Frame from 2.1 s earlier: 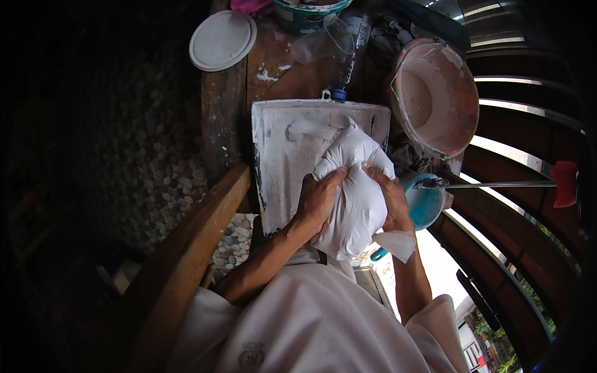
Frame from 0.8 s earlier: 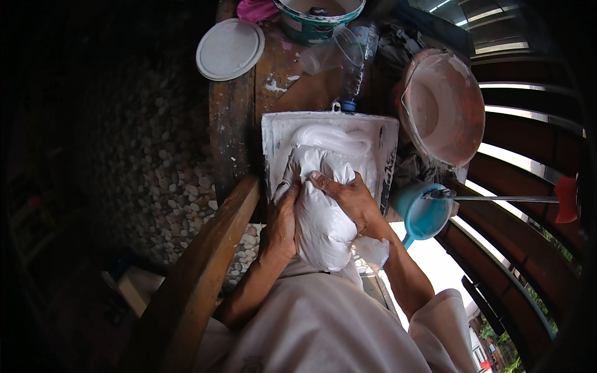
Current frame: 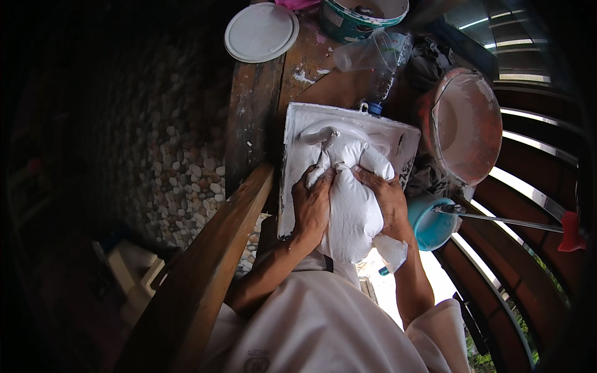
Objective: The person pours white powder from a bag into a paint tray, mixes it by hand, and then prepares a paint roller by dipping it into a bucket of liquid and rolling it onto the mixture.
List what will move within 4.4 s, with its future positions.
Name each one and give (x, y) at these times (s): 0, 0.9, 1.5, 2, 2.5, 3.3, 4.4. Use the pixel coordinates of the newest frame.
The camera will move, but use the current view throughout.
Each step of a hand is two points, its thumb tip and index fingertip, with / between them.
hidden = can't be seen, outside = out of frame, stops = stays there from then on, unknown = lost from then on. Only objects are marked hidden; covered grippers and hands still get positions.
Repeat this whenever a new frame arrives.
white plastic bag of paint: (351, 198) (405, 215) (404, 212) (402, 208) (404, 205) (409, 212) (335, 222)
left hand: (330, 174)/(329, 169) (404, 189)/(397, 190) (403, 184)/(399, 186) (395, 179)/(395, 184) (402, 185)/(401, 191) (413, 192)/(407, 197) (323, 216)/(321, 206)
right hand: (359, 169)/(355, 167) (420, 196)/(422, 190) (419, 194)/(412, 191) (420, 186)/(416, 187) (417, 183)/(414, 181) (429, 190)/(419, 181) (343, 218)/(342, 205)

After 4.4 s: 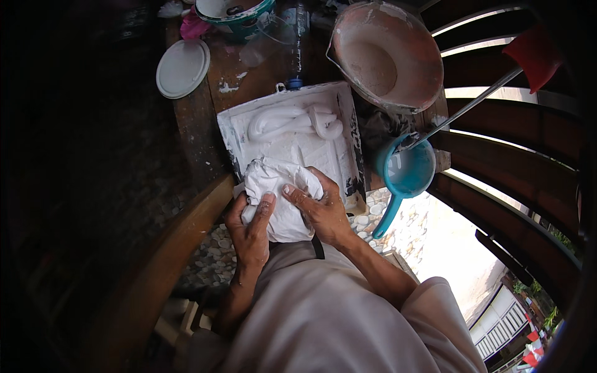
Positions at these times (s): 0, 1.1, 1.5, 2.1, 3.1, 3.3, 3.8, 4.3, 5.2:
white plastic bag of paint: (283, 198) (294, 211) (313, 198) (296, 212) (312, 194) (313, 191) (317, 186) (329, 182) (332, 170)
left hand: (266, 196)/(265, 188) (282, 245)/(256, 214) (298, 240)/(289, 179) (272, 215)/(290, 204) (294, 210)/(311, 199) (294, 205)/(312, 196) (297, 193)/(310, 190) (304, 188)/(317, 183) (305, 202)/(331, 183)
right hand: (284, 191)/(286, 180) (307, 220)/(299, 194) (320, 206)/(319, 184) (301, 177)/(292, 172) (283, 147)/(284, 148) (284, 148)/(287, 142) (273, 141)/(284, 134) (279, 137)/(283, 137) (288, 118)/(287, 112)

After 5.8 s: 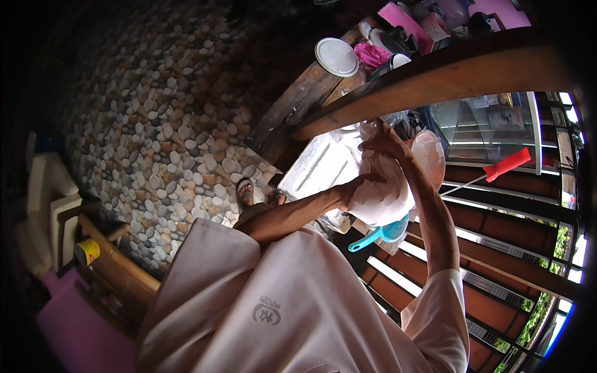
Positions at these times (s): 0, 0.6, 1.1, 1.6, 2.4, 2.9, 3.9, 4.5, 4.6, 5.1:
left hand: (382, 178)/(394, 191) (381, 168)/(394, 181) (383, 166)/(396, 175) (386, 169)/(396, 180) (385, 173)/(393, 187) (384, 175)/(393, 190) (378, 174)/(387, 187) (379, 179)/(386, 185) (380, 180)/(387, 186) (381, 190)/(390, 192)
right hand: (367, 141)/(371, 123) (374, 128)/(371, 113) (371, 126)/(369, 116) (370, 130)/(370, 121) (374, 130)/(377, 127) (373, 135)/(373, 126) (372, 137)/(374, 135) stops

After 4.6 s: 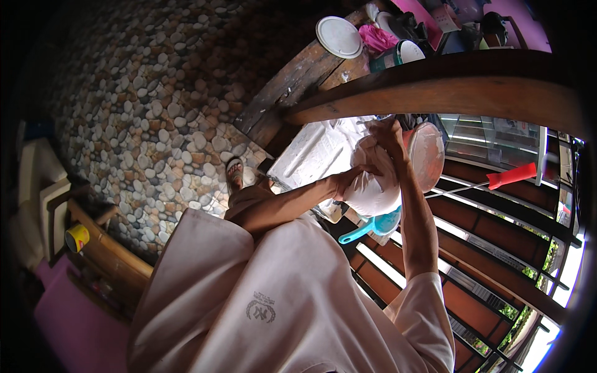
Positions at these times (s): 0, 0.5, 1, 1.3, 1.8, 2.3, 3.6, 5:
white plastic bag of paint: (374, 175) (374, 176) (373, 175) (370, 175) (368, 176) (365, 176) (281, 181) (351, 47)
left hand: (376, 173)/(383, 180) (377, 184)/(386, 185) (375, 169)/(382, 181) (371, 167)/(378, 177) (367, 170)/(375, 175) (363, 164)/(372, 175) (259, 199)/(268, 174) (339, 38)/(352, 33)
right hand: (372, 128)/(371, 124) (370, 126)/(374, 124) (373, 128)/(378, 128) (373, 125)/(377, 128) (373, 130)/(381, 126) (370, 134)/(371, 139) (324, 193)/(326, 183) (372, 30)/(371, 33)

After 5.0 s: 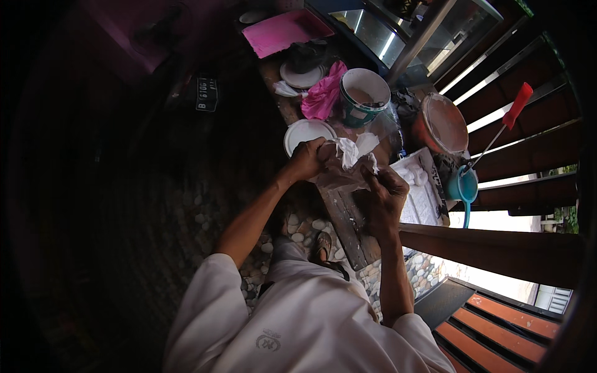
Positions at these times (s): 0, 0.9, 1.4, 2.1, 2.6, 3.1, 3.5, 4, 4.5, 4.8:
white plastic bag of paint: (345, 164) (337, 147) stops
left hand: (329, 167)/(326, 150) (327, 143)/(331, 124) (346, 145)/(343, 140) (308, 153)/(303, 146) (281, 265)/(276, 263) (312, 295)/(309, 292) (330, 285)/(329, 282) (344, 296)/(337, 289) (445, 208)/(438, 200) (461, 168)/(453, 156)
right hand: (364, 171)/(364, 170) (357, 160)/(362, 156) (341, 162)/(348, 152) (343, 252)/(350, 246) (367, 333)/(374, 328) (346, 367)/(349, 363) (409, 329)/(408, 330) (464, 218)/(459, 219) (469, 203)/(467, 202) (476, 172)/(476, 162)

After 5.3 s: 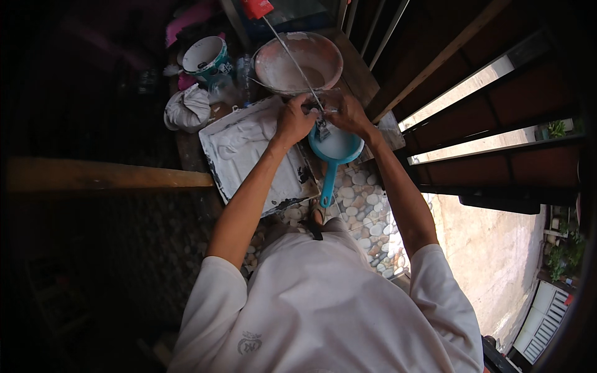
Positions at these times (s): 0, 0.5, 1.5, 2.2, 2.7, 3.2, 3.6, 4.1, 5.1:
pink paint roller with long red handle: (297, 65) (323, 69) (356, 231) (361, 239) (351, 234) (332, 237) (335, 234) (271, 207) (218, 189)
left hand: (318, 110)/(314, 100) (329, 109)/(329, 99) (329, 145)/(325, 146) (378, 196)/(378, 201) (364, 184)/(365, 190) (328, 186)/(333, 187) (329, 182)/(335, 183) (230, 136)/(243, 136) (221, 163)/(227, 159)
right hand: (326, 114)/(322, 97) (315, 80)/(321, 84) (380, 200)/(377, 192) (392, 261)/(385, 245) (374, 272)/(371, 264) (356, 274)/(358, 265) (348, 275)/(351, 267) (298, 249)/(300, 241) (214, 239)/(216, 233)

